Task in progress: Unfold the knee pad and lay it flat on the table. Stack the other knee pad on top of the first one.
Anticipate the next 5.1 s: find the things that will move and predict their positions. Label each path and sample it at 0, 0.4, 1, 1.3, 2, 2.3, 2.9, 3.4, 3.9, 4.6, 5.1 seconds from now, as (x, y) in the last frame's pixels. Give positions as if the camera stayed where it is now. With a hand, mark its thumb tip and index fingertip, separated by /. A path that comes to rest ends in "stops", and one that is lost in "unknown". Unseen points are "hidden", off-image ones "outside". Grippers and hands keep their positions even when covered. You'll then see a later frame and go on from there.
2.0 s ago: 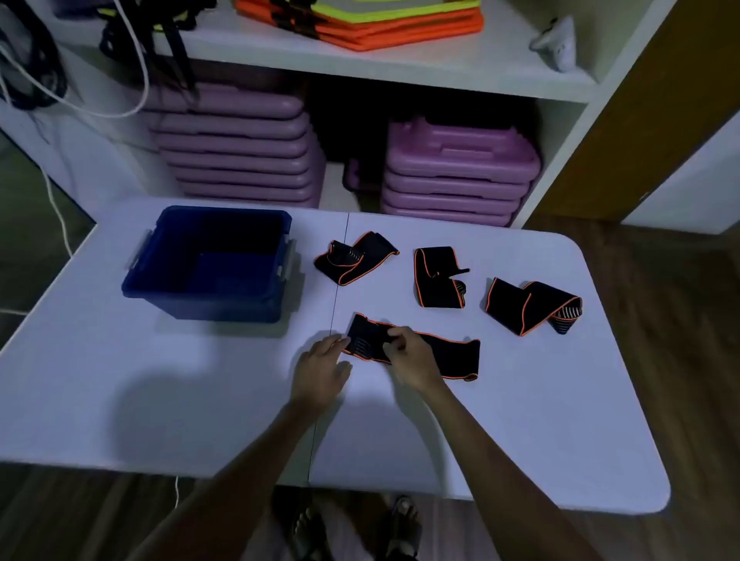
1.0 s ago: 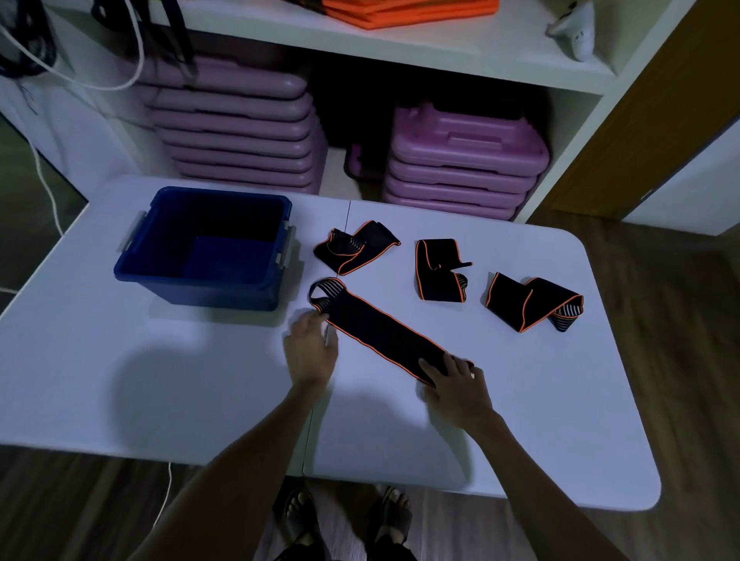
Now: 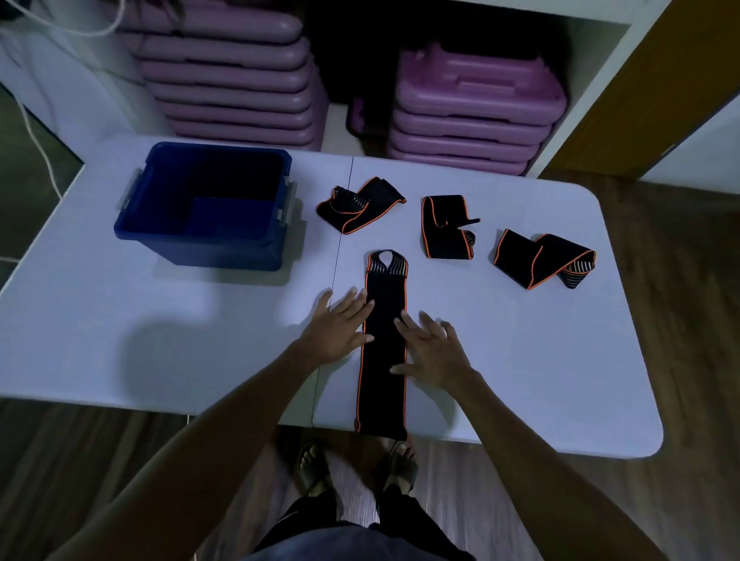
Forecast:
black knee pad with orange trim: (361, 205) (361, 205) (361, 205) (361, 205) (355, 189) (369, 147) (358, 91) (383, 155) (383, 325) (382, 341) (378, 330)
left hand: (368, 342)/(361, 317) (366, 327)/(363, 303) (337, 253)/(344, 252) (334, 216)/(334, 207) (345, 165)/(341, 157) (354, 162)/(348, 155) (336, 89)/(336, 79) (365, 203)/(364, 181) (369, 346)/(368, 324) (366, 361)/(363, 346) (348, 350)/(354, 358)
right hand: (389, 368)/(399, 318) (386, 347)/(399, 307) (373, 270)/(366, 268) (376, 212)/(371, 209) (362, 172)/(360, 174) (377, 114)/(373, 113) outside outside (407, 232)/(410, 229) (402, 260)/(403, 259) (406, 273)/(408, 277)

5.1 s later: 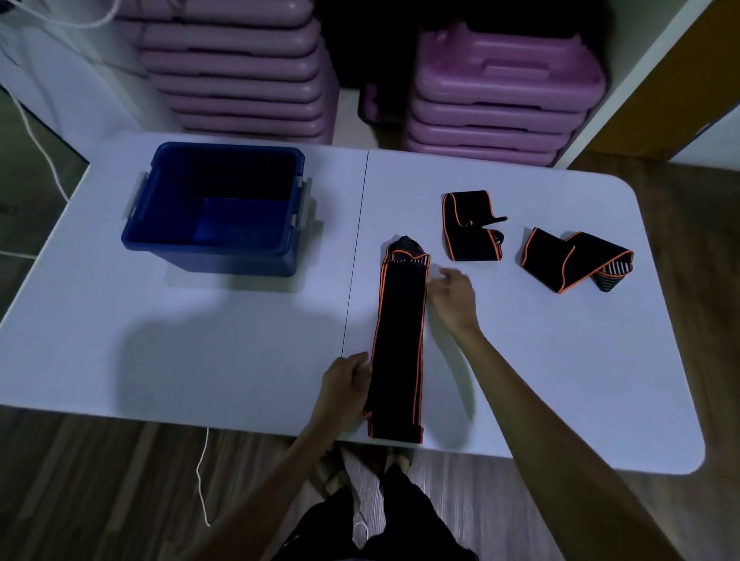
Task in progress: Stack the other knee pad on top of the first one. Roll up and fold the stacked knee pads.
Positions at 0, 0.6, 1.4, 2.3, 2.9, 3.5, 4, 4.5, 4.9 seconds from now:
black knee pad with orange trim: (398, 345) (398, 345) (398, 345) (397, 343) (398, 341) (400, 330) (398, 326) (399, 313) (401, 320)
black knee pad with orange trim: (399, 341) (401, 341) (401, 341) (399, 339) (401, 341) (402, 329) (400, 327) (402, 312) (404, 317)
left hand: (368, 363)/(375, 372) (368, 378)/(366, 395) (364, 332)/(370, 343) (380, 296)/(376, 283) (387, 437)/(390, 414) (390, 393)/(389, 373) (389, 409)/(392, 386) (382, 357)/(379, 356) (380, 386)/(384, 354)
right hand: (428, 280)/(429, 282) (441, 369)/(440, 388) (440, 327)/(431, 322) (425, 299)/(411, 293) (416, 446)/(410, 418) (419, 403)/(409, 389) (420, 403)/(407, 394) (413, 374)/(407, 356) (419, 376)/(406, 359)

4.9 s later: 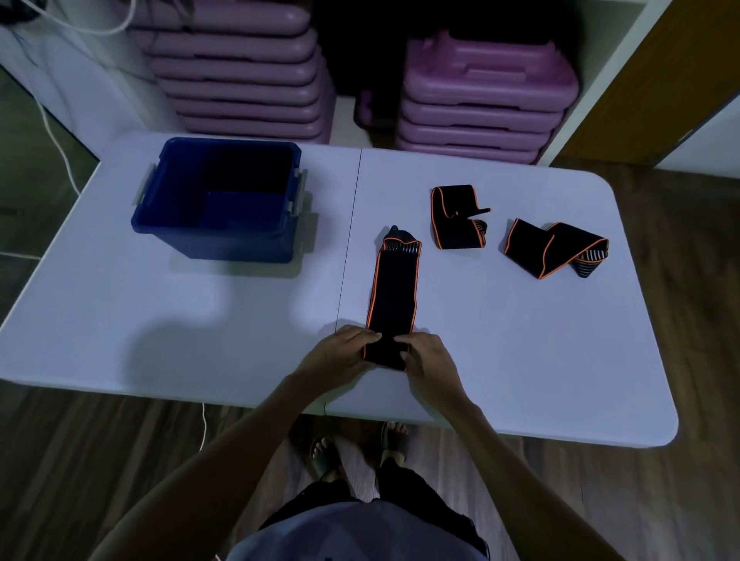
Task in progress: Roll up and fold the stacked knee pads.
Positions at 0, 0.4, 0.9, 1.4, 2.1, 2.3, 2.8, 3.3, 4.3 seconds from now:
black knee pad with orange trim: (392, 305) (388, 308) (387, 311) (386, 313) (391, 318) (392, 320) (389, 314) (374, 314) (189, 282)
black knee pad with orange trim: (393, 298) (388, 301) (387, 305) (386, 308) (393, 315) (392, 316) (389, 313) (374, 313) (188, 280)
left hand: (371, 362)/(374, 333) (381, 341)/(368, 346) (385, 364)/(376, 323) (375, 336)/(366, 343) (371, 342)/(373, 315) (374, 334)/(376, 310) (371, 302)/(357, 324) (357, 323)/(348, 292) (171, 313)/(155, 283)
right hand: (407, 353)/(396, 338) (400, 350)/(395, 337) (403, 328)/(406, 330) (390, 342)/(395, 324) (398, 327)/(410, 317) (396, 350)/(404, 318) (402, 320)/(418, 338) (390, 323)/(389, 313) (213, 317)/(200, 280)

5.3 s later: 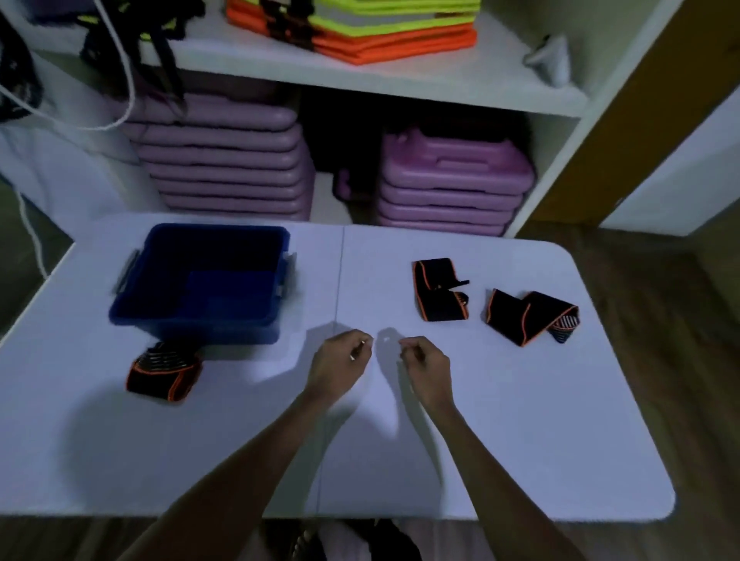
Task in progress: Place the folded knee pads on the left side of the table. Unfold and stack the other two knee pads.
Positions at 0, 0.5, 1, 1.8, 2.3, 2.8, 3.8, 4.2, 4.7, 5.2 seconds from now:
black knee pad with orange trim: (439, 290) (439, 290) (443, 290) (458, 284) (444, 359) (442, 373) (437, 358) (385, 358) (389, 377) (389, 384)
left hand: (368, 342)/(368, 349) (439, 307)/(430, 297) (446, 279)/(449, 267) (433, 253)/(440, 261) (433, 416)/(435, 405) (419, 394)/(420, 382) (437, 355)/(429, 325) (383, 355)/(362, 341) (396, 346)/(391, 334) (505, 303)/(489, 284)
right hand: (409, 351)/(397, 348) (467, 304)/(469, 303) (460, 278)/(455, 274) (485, 259)/(483, 252) (455, 425)/(452, 413) (464, 412)/(458, 401) (440, 350)/(453, 318) (386, 349)/(396, 315) (426, 353)/(420, 344) (576, 327)/(582, 336)

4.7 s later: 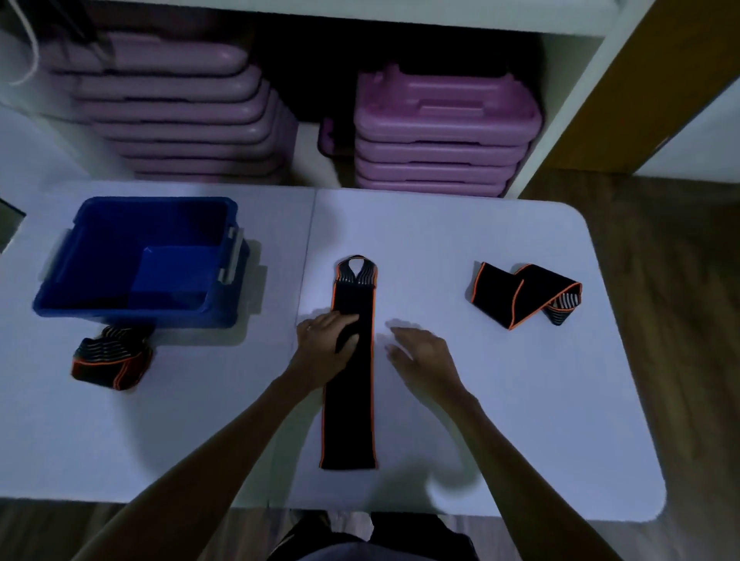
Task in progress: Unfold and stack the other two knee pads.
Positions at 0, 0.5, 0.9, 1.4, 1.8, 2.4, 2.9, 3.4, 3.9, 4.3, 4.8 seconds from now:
black knee pad with orange trim: (525, 294) (525, 294) (523, 302) (524, 264) (411, 267) (368, 328) (366, 329) (358, 325) (343, 368) stops
left hand: (356, 333)/(357, 317) (491, 281)/(476, 257) (491, 287)/(484, 283) (482, 247)/(477, 246) (320, 274)/(310, 260) (281, 355)/(282, 351) (277, 335)/(275, 324) (306, 399)/(298, 405) (323, 463)/(314, 455) (327, 458)/(315, 460) (324, 338)/(326, 341)
right hand: (391, 341)/(388, 329) (574, 309)/(581, 318) (564, 308)/(558, 315) (593, 291)/(589, 286) (525, 249)/(524, 254) (471, 304)/(469, 296) (466, 304)/(463, 305) (419, 243)/(416, 241) (353, 273)/(350, 271) (364, 260)/(362, 257) (379, 320)/(386, 338)

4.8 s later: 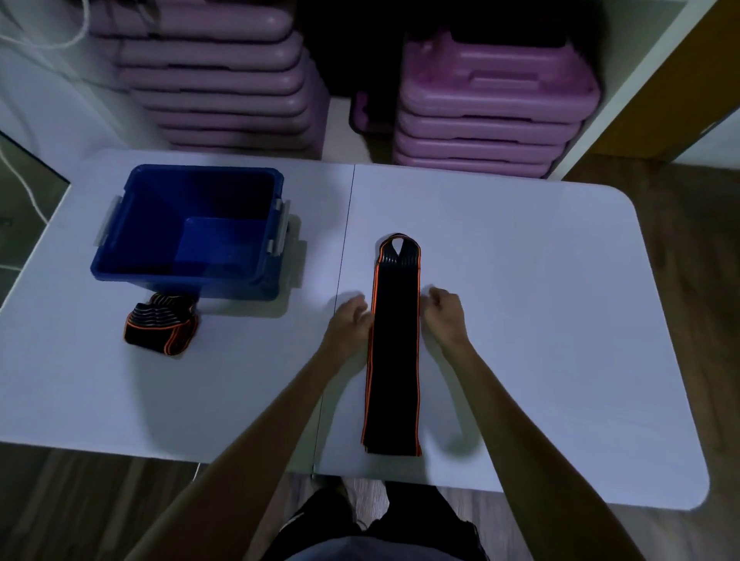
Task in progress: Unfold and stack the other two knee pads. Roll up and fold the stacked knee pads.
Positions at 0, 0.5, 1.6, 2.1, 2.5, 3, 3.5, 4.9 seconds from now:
black knee pad with orange trim: (393, 347) (395, 331) (397, 326) (395, 333) (396, 325) (396, 322) (395, 312) (396, 307)
black knee pad with orange trim: (394, 345) (396, 329) (397, 328) (395, 335) (395, 327) (395, 321) (395, 310) (396, 305)
left hand: (370, 313)/(373, 316) (381, 279)/(398, 267) (371, 377)/(375, 360) (382, 451)/(391, 398) (386, 404)/(394, 398) (384, 403)/(381, 384) (380, 374)/(374, 372) (371, 329)/(387, 311)
right hand: (423, 298)/(429, 316) (416, 282)/(409, 269) (408, 359)/(419, 321) (393, 443)/(400, 395) (410, 408)/(400, 399) (413, 387)/(405, 384) (407, 387)/(403, 364) (404, 374)/(405, 344)

